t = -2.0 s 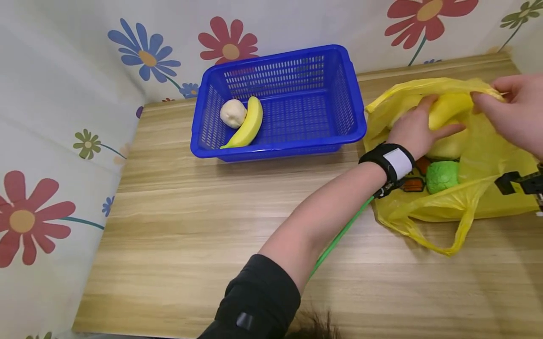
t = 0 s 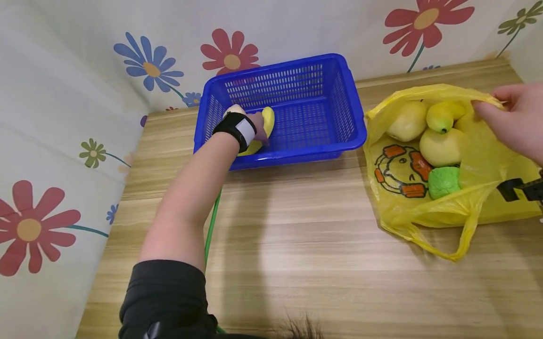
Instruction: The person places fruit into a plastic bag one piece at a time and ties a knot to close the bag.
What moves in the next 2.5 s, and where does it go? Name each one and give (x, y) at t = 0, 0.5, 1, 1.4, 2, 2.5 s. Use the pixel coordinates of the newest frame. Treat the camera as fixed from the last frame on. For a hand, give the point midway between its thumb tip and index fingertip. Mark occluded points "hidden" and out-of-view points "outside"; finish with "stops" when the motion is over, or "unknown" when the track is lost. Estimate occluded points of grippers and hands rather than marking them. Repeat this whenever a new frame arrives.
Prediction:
yellow banana with green stem: (265, 128) (273, 118) (282, 85) (355, 96) (453, 141) (465, 129)
left hand: (268, 133) (271, 130) (287, 103) (347, 110) (453, 144) (472, 130)

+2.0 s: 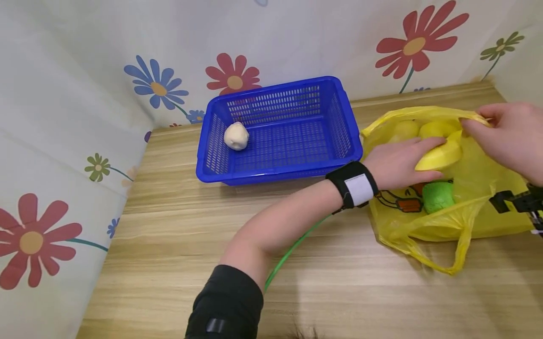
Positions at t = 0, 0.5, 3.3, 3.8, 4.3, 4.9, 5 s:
yellow banana with green stem: (440, 155) (452, 144) (429, 134) stops
white garlic-like bulb: (237, 137) (237, 137) (291, 107) (354, 123) (424, 157) hidden hidden
left hand: (442, 159) (459, 146) (300, 112) (375, 132) (437, 159) (462, 158) (460, 157)

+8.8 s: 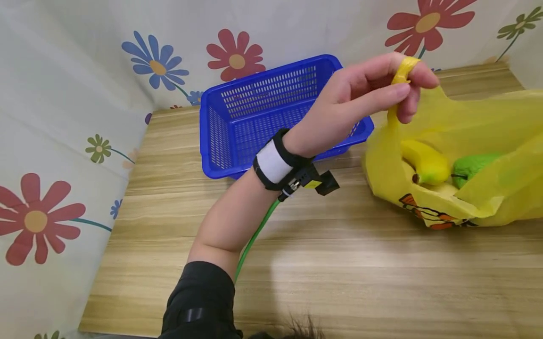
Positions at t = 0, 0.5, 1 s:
yellow banana with brown-tipped stem: (426, 161) (363, 169) (368, 170)
yellow plastic bag with duck print: (454, 165) (400, 161) (398, 160)
left hand: (414, 90) (347, 60) (367, 68)

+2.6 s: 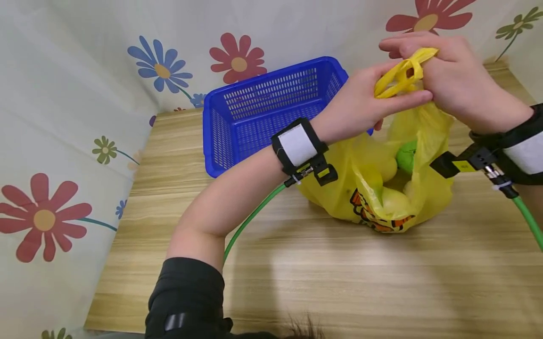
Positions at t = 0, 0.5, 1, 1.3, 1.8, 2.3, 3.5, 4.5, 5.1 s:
yellow plastic bag with duck print: (382, 174) (374, 165) (371, 169) (369, 170) (370, 173) (369, 179) (367, 177) (367, 171) (365, 171)
left hand: (415, 93) (385, 82) (373, 81) (347, 91) (365, 93) (399, 100) (387, 108) (367, 117) (365, 114)
right hand: (394, 52) (394, 92) (382, 119) (413, 99) (403, 99) (372, 122) (385, 110) (386, 107) (372, 127)

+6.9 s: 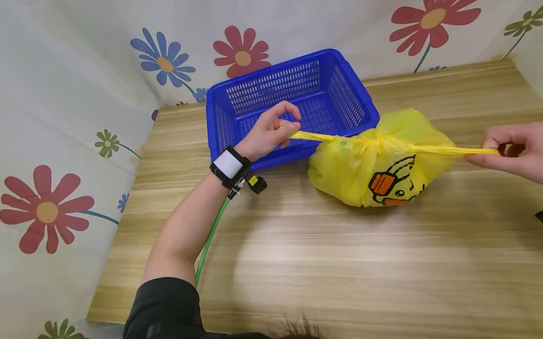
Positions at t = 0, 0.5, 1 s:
left hand: (302, 125) (303, 123) (318, 134)

